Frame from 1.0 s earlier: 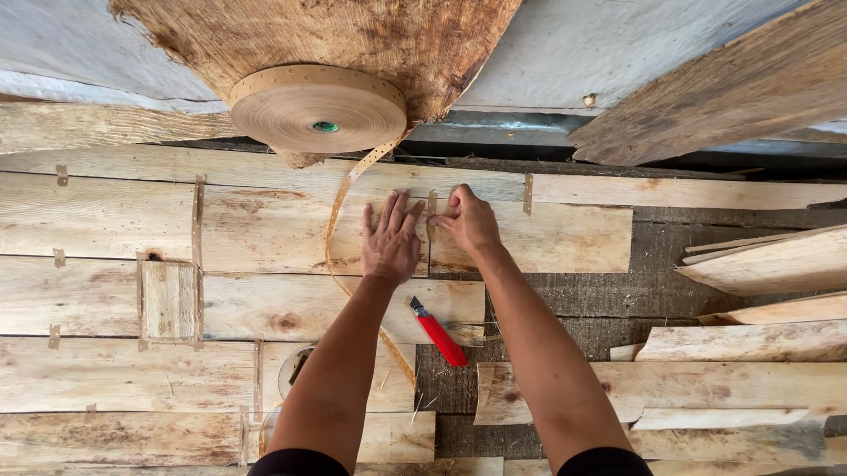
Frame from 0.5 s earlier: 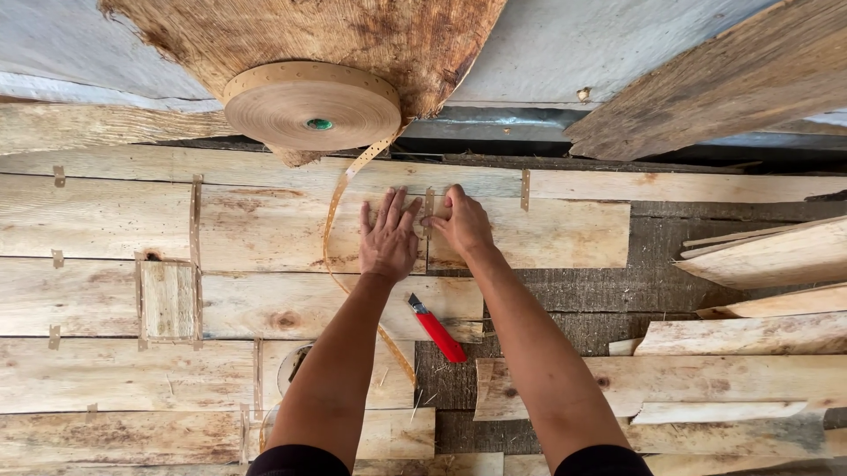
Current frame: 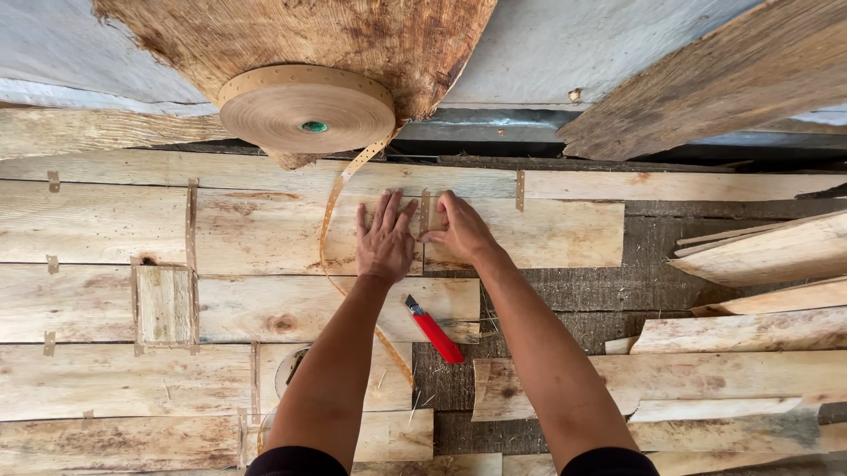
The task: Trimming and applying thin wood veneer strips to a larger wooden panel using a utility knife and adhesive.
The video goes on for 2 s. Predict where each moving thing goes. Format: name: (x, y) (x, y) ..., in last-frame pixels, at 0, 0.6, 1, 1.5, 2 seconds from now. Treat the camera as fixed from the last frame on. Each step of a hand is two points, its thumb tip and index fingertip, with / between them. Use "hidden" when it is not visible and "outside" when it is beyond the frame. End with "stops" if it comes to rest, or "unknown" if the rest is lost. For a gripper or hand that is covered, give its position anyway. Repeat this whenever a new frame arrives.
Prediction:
right hand: (421, 242)/(440, 212) (420, 229)/(441, 216) (418, 228)/(440, 221) (416, 231)/(438, 221) (423, 211)/(442, 218)

